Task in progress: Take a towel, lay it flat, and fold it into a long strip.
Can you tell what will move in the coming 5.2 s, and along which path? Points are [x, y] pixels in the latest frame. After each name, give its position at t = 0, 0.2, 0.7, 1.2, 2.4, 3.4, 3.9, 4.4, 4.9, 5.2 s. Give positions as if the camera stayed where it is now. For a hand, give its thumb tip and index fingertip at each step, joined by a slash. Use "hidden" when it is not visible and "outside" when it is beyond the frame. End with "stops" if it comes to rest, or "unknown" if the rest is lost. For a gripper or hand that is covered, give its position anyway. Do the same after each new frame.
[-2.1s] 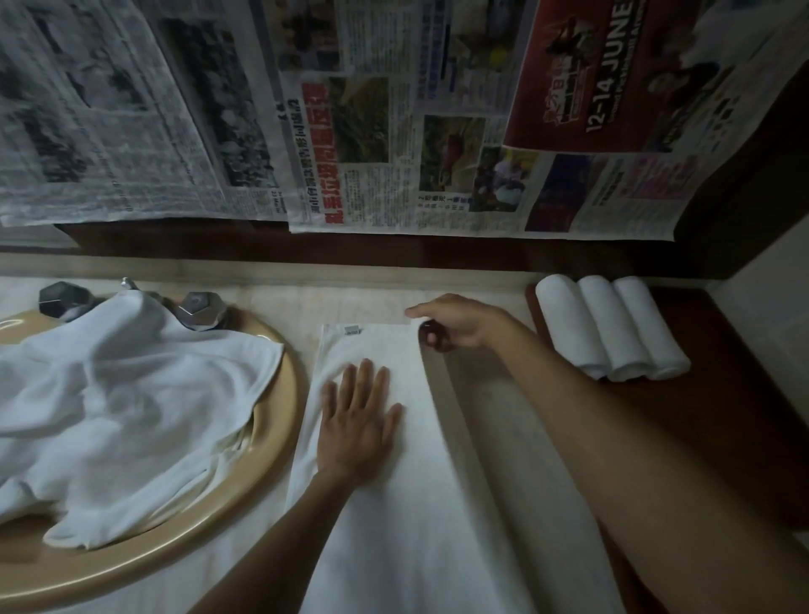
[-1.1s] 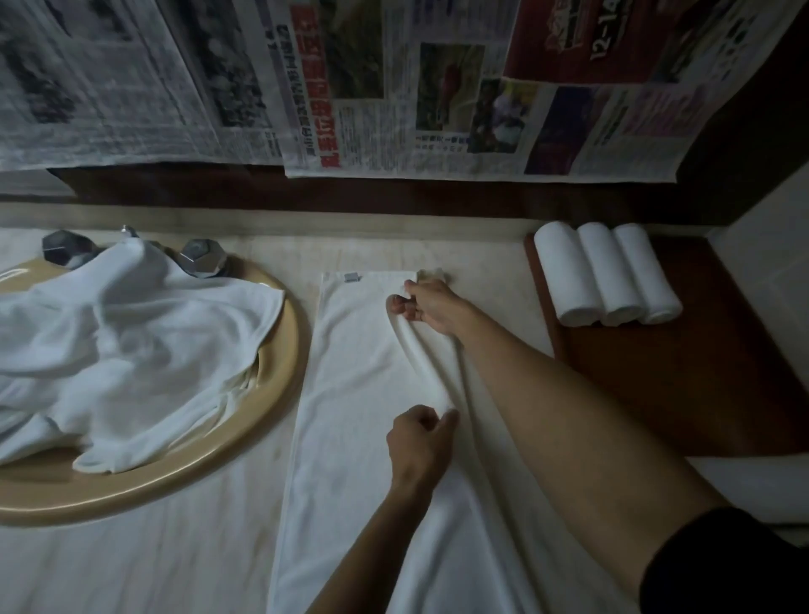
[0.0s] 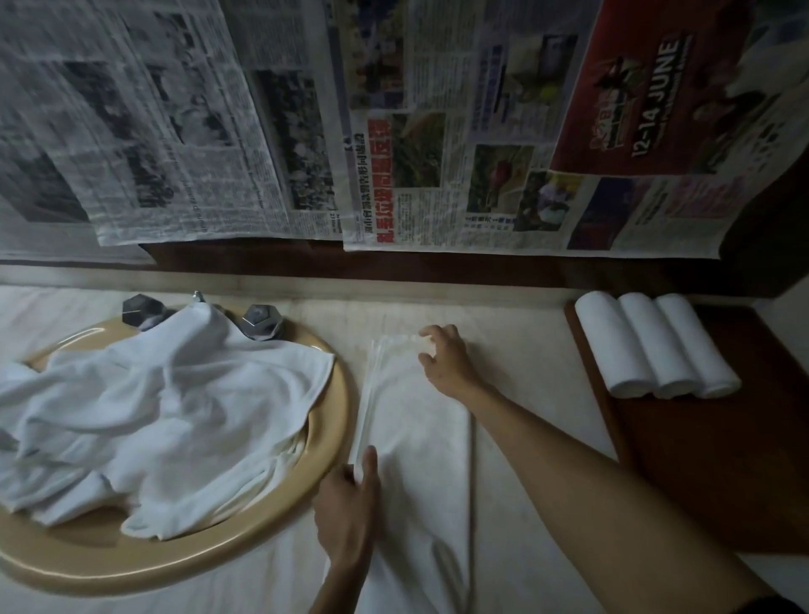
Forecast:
white hand towel: [415, 481] [415, 480] [416, 478] [413, 481] [433, 488] [429, 535] [427, 528] [431, 507] stops
left hand: [366, 446]/[366, 493] [374, 424]/[366, 452] [358, 449]/[364, 467] [351, 452]/[361, 463] [429, 380]/[411, 360] [446, 437]/[432, 399] [447, 424]/[432, 389] [404, 594]/[383, 558] outside outside
right hand: [425, 356]/[421, 340] [428, 351]/[429, 326] [419, 337]/[424, 345] [409, 353]/[402, 331] [453, 406]/[466, 371] [476, 613]/[487, 587] outside [465, 568]/[449, 541] [432, 563]/[443, 522] outside/[454, 536]

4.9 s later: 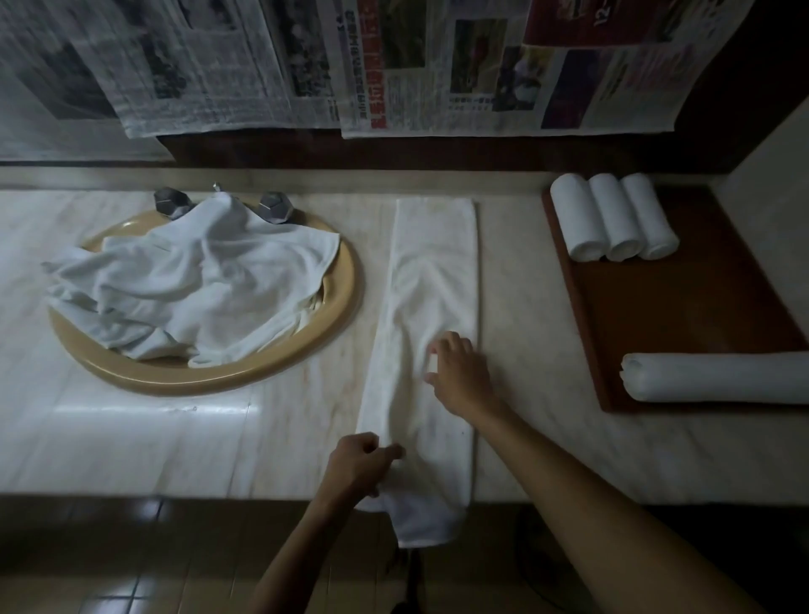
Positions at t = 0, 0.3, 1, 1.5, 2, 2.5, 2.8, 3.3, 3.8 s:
left hand: [399, 446]/[388, 463] [377, 459]/[374, 488] [371, 468]/[368, 473] [392, 441]/[375, 421] [442, 361]/[433, 336] [403, 284]/[379, 267] [439, 265]/[428, 242] [428, 290]/[420, 270] [383, 391]/[362, 364]
right hand: [423, 370]/[432, 347] [426, 393]/[439, 354] [385, 398]/[377, 396] [435, 398]/[441, 371] [462, 369]/[468, 340] [464, 356]/[471, 325] [466, 352]/[471, 327] [465, 355]/[472, 324] [472, 354]/[482, 330]

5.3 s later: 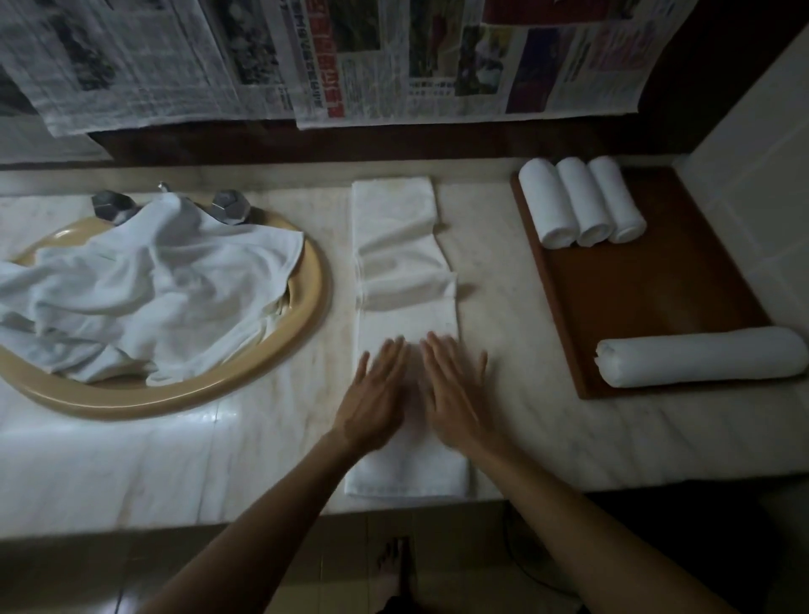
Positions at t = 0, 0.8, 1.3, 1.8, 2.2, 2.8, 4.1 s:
left hand: [403, 382]/[404, 345] [360, 502]/[366, 485] [357, 489]/[360, 475] [366, 511]/[370, 495] [439, 509]/[442, 459] [453, 415]/[443, 373] [410, 407]/[414, 369]
right hand: [423, 377]/[426, 350] [415, 497]/[416, 485] [426, 490]/[425, 491] [438, 511]/[426, 497] [442, 485]/[454, 436] [449, 412]/[455, 370] [434, 405]/[437, 370]

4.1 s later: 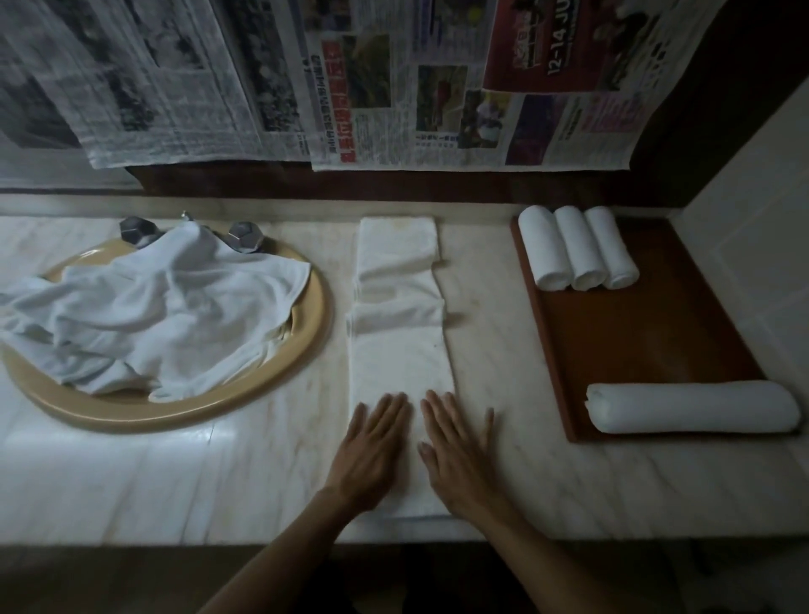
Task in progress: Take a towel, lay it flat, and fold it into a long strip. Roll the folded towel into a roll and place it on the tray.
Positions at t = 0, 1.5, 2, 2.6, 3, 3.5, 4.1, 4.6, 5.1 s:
left hand: [398, 439]/[406, 402] [355, 473]/[363, 469] [371, 520]/[373, 512] [364, 496]/[369, 491] [357, 481]/[372, 458] [354, 521]/[377, 499] [357, 506]/[369, 487] [376, 467]/[370, 462] [370, 523]/[389, 494]
right hand: [422, 439]/[428, 404] [451, 494]/[444, 484] [436, 510]/[436, 507] [449, 493]/[437, 488] [443, 478]/[439, 475] [434, 498]/[431, 503] [442, 497]/[426, 482] [441, 469]/[432, 465] [426, 497]/[418, 480]

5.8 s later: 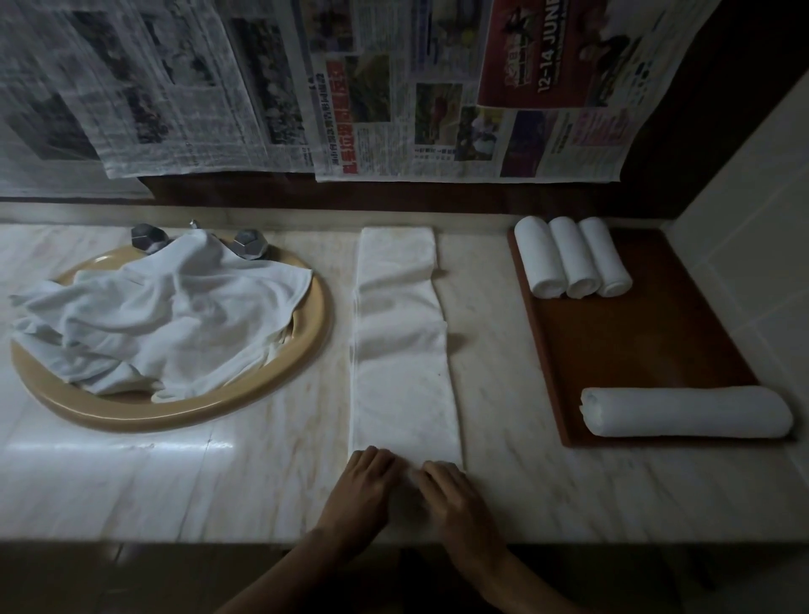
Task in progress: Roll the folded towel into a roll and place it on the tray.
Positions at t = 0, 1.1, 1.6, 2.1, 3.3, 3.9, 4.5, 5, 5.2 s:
left hand: [388, 502]/[408, 478] [405, 495]/[407, 481] [404, 482]/[406, 472] [405, 489]/[408, 466] [398, 460]/[408, 440] [397, 469]/[402, 452] [399, 463]/[398, 445] [388, 470]/[393, 448] [398, 489]/[394, 459]
right hand: [423, 499]/[411, 477] [420, 484]/[410, 471] [434, 479]/[419, 464] [433, 481]/[418, 463] [429, 451]/[423, 430] [434, 469]/[426, 440] [430, 474]/[418, 448] [431, 467]/[413, 441] [431, 483]/[419, 451]

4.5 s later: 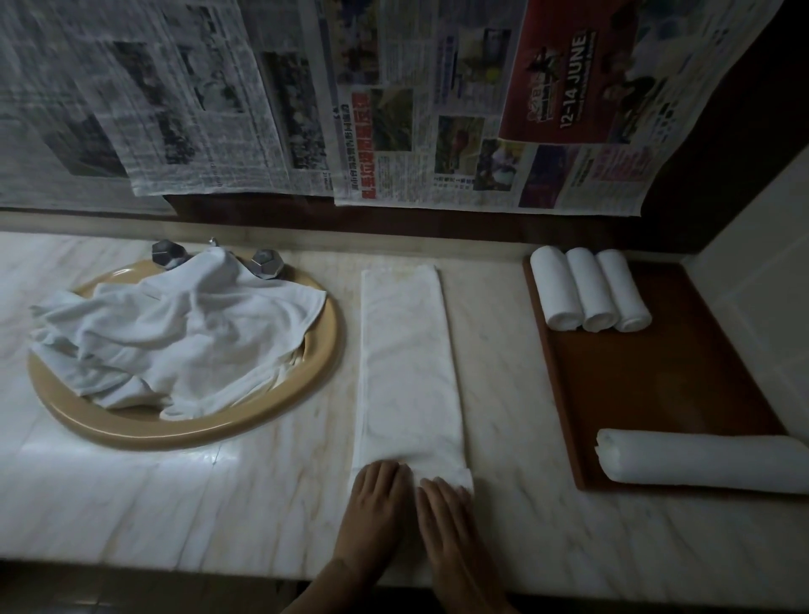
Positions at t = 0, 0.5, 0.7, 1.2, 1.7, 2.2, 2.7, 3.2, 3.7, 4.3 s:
white hand towel: [408, 384] [408, 391] [407, 405] [405, 391] [408, 408] [406, 415] [405, 399] [401, 429] [399, 414] [403, 434]
left hand: [406, 499]/[405, 479] [394, 506]/[400, 483] [403, 527]/[401, 494] [388, 507]/[403, 471] [411, 510]/[411, 487] [390, 532]/[398, 465] [408, 456]/[406, 455] [398, 491]/[392, 465] [383, 479]/[390, 441] [393, 480]/[395, 435]
right hand: [438, 513]/[426, 484] [438, 505]/[421, 475] [438, 523]/[428, 487] [431, 485]/[425, 456] [433, 527]/[427, 489] [425, 498]/[418, 468] [428, 485]/[422, 448] [425, 493]/[418, 458] [412, 472]/[414, 436] [423, 493]/[430, 449]

